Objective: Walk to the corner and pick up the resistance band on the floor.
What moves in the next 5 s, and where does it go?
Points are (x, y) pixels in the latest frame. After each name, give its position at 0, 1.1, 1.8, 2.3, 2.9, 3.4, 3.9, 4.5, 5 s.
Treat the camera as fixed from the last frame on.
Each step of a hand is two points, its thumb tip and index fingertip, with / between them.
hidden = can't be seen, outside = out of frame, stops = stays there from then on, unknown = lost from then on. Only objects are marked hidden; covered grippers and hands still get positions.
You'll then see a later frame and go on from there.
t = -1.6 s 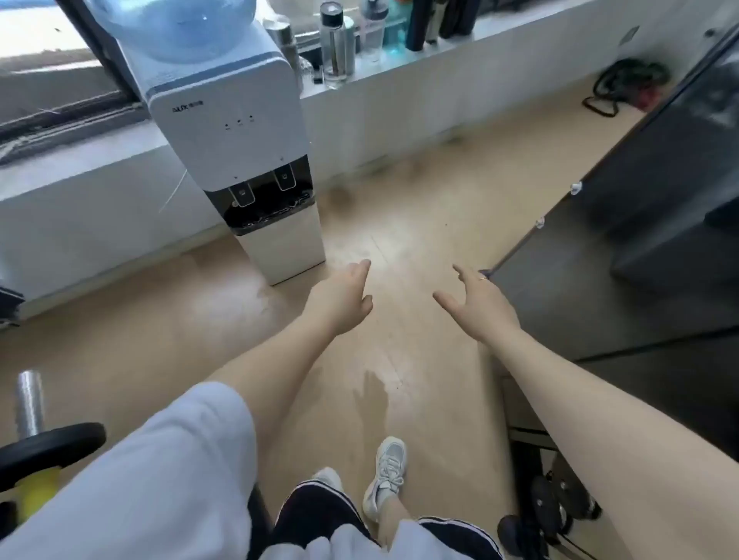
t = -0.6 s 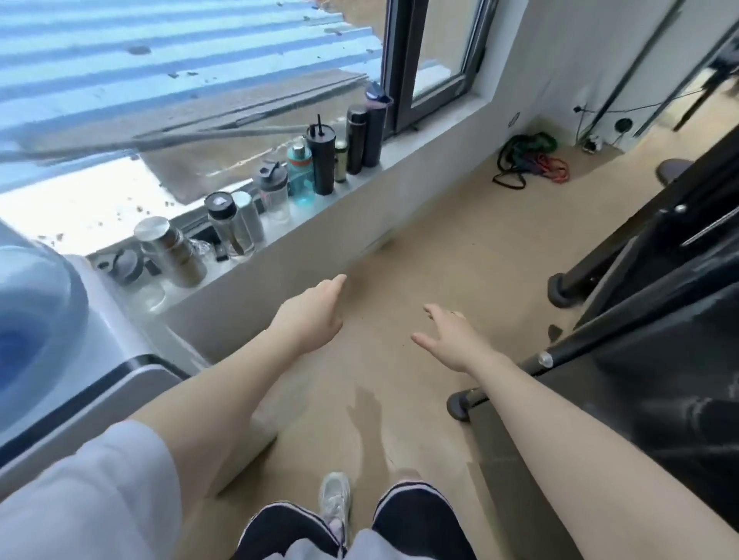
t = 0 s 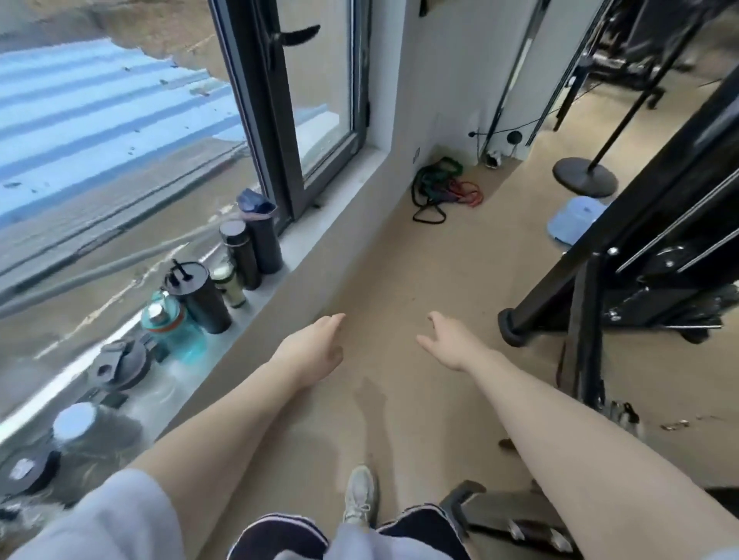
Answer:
purple resistance band: (446, 194) (446, 194) (446, 194) (446, 194) (446, 194) (446, 194) (446, 194) (451, 194) (458, 184)
orange resistance band: (465, 193) (465, 193) (465, 193) (465, 193) (465, 193) (465, 193) (465, 193) (465, 193) (477, 175)
left hand: (335, 343)/(343, 308) (481, 129)/(487, 121) (509, 80)/(506, 75) (558, 39)/(558, 38) (533, 45)/(522, 46) (537, 101)/(525, 107) (513, 160)/(502, 166) (472, 199)/(464, 201) (477, 175)/(472, 175)
right hand: (419, 336)/(432, 316) (510, 152)/(520, 158) (535, 99)/(537, 107) (581, 57)/(585, 60) (546, 53)/(544, 59) (544, 102)/(544, 105) (521, 163)/(516, 168) (481, 192)/(481, 196) (478, 176)/(477, 176)

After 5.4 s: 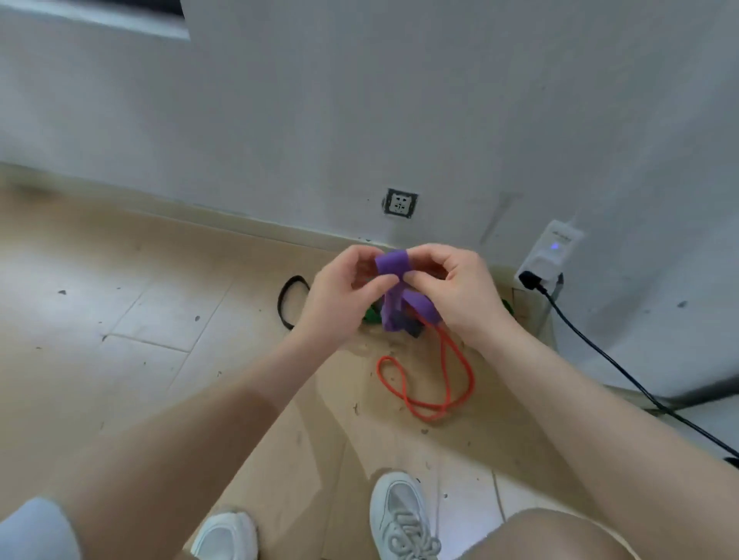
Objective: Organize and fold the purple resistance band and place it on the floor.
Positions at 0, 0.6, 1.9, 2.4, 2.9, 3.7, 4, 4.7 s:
purple resistance band: (398, 289) (381, 222) (352, 341) (347, 332) (349, 254) (295, 341) (316, 318) (307, 372)
left hand: (394, 280)/(392, 261) (377, 82)/(384, 112) (346, 313)/(356, 310) (316, 278)/(336, 299) (347, 308)/(326, 261) (230, 274)/(238, 274) (266, 278)/(302, 298) (290, 292)/(287, 288)
right hand: (407, 276)/(387, 261) (361, 297)/(344, 257) (372, 319)/(346, 334) (368, 315)/(352, 312) (358, 164)/(359, 182) (312, 381)/(295, 374) (303, 235)/(297, 248) (296, 379)/(294, 349)

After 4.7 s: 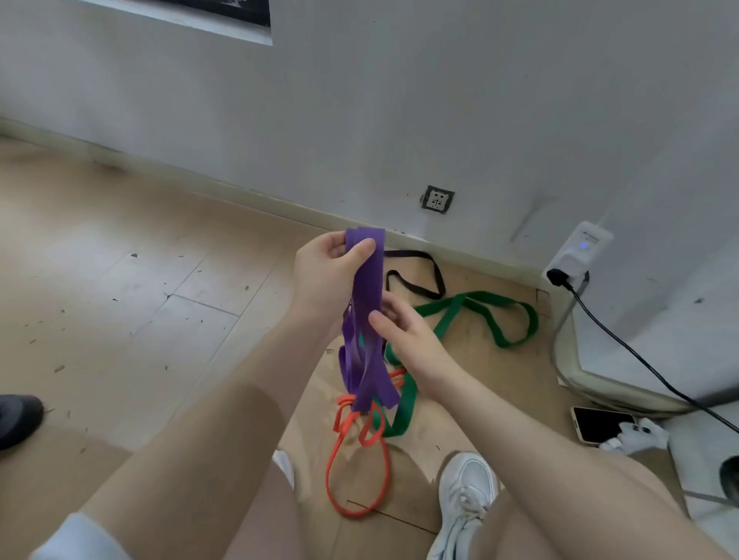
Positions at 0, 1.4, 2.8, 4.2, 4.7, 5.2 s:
purple resistance band: (365, 318) (366, 291) (392, 274) (336, 305) (372, 313) (387, 337)
orange resistance band: (360, 445) (381, 375) (400, 354) (458, 332) (401, 443) (401, 443)
left hand: (370, 240)/(370, 235) (376, 255)/(362, 265) (396, 271)/(398, 237) (320, 251)/(307, 229) (359, 272)/(393, 218) (378, 269)/(380, 232)
right hand: (364, 313)/(360, 294) (367, 321)/(374, 297) (411, 236)/(405, 231) (459, 286)/(458, 303) (394, 279)/(403, 224) (376, 288)/(380, 248)

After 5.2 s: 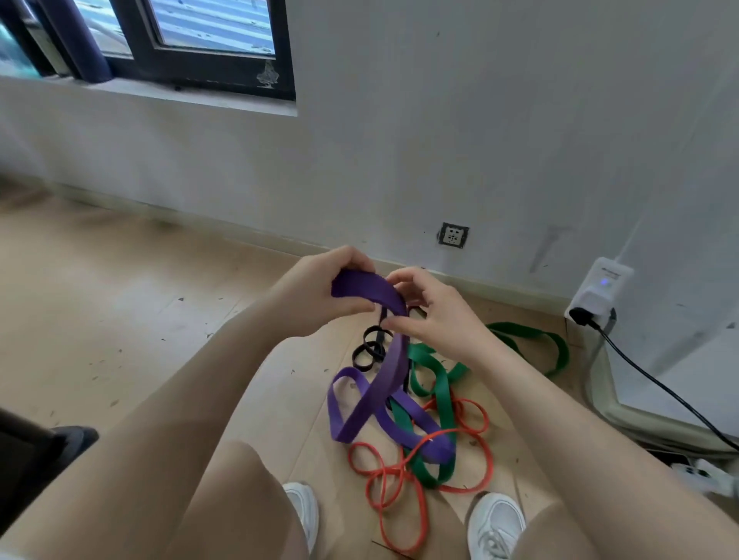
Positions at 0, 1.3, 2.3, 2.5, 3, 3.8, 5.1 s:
purple resistance band: (387, 364) (467, 334) (466, 325) (511, 359) (491, 370) (461, 369) (440, 336)
left hand: (376, 303)/(377, 271) (483, 200)/(477, 174) (464, 231)/(467, 158) (524, 265)/(524, 218) (529, 255)/(541, 236) (478, 281)/(496, 241) (467, 301)/(456, 247)
right hand: (377, 320)/(379, 285) (437, 345)/(428, 294) (454, 203)/(462, 170) (508, 256)/(510, 205) (506, 351)/(505, 311) (492, 264)/(511, 237) (496, 235)/(503, 222)

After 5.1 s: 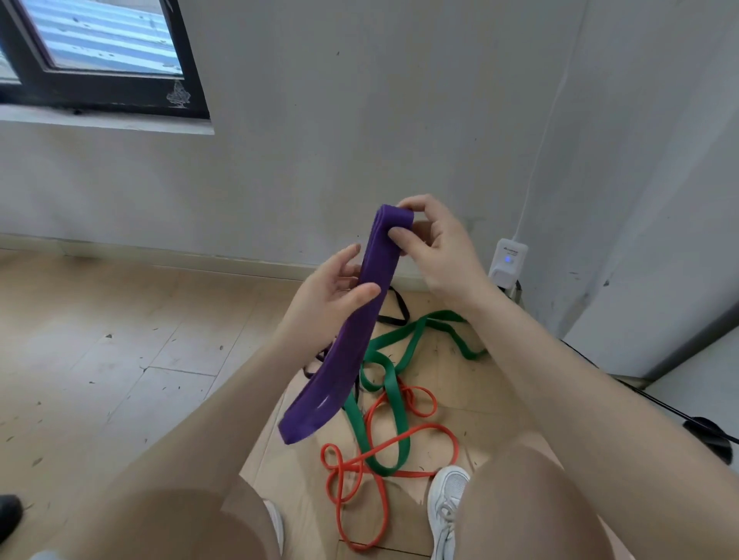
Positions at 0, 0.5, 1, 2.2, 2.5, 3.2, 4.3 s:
purple resistance band: (356, 323) (393, 303) (377, 299) (401, 368) (398, 373) (371, 380) (285, 298)
left hand: (376, 289)/(363, 243) (374, 238)/(374, 214) (325, 273)/(283, 263) (375, 336)/(385, 316) (369, 346)/(386, 326) (362, 316)/(363, 303) (234, 294)/(244, 285)
right hand: (390, 228)/(392, 216) (380, 309)/(375, 282) (393, 305)/(380, 288) (384, 365)/(376, 344) (382, 372)/(379, 344) (357, 329)/(353, 335) (303, 301)/(296, 296)

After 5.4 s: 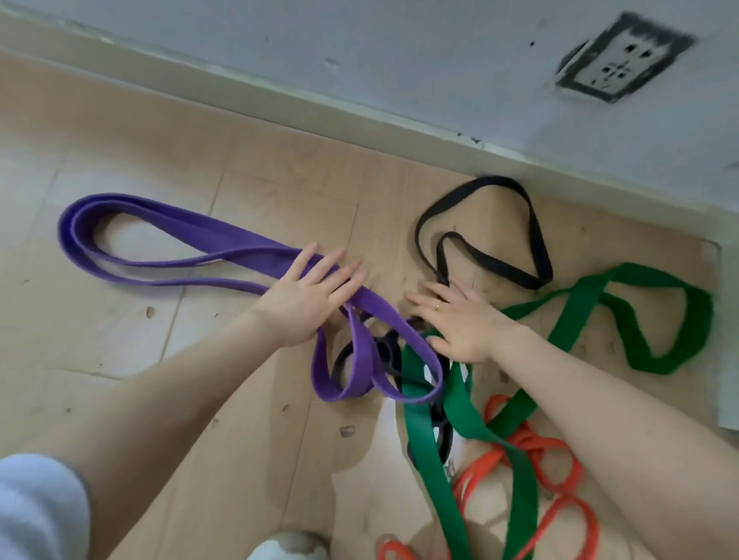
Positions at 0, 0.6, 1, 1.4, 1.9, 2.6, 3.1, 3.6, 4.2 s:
purple resistance band: (254, 266) (253, 244) (251, 251) (270, 252) (284, 252) (274, 244) (276, 258) (288, 237) (298, 234)
green resistance band: (537, 369) (543, 428) (518, 457) stops
black resistance band: (462, 271) (476, 354) (449, 403) (423, 424) stops
left hand: (319, 306)/(363, 266) (340, 260)/(348, 236) (347, 276)/(360, 257) (354, 284)/(366, 270) (378, 302)/(379, 283) (375, 301)/(378, 282) (354, 326)/(377, 295) (366, 271)/(366, 258) (291, 266)/(283, 181)
right hand: (424, 338)/(402, 302) (495, 439)/(488, 436) (479, 366)/(471, 335) (438, 253)/(470, 223) (484, 229)/(477, 223) (453, 267)/(451, 254) (444, 322)/(446, 295) (466, 266)/(464, 249) (340, 243)/(351, 178)

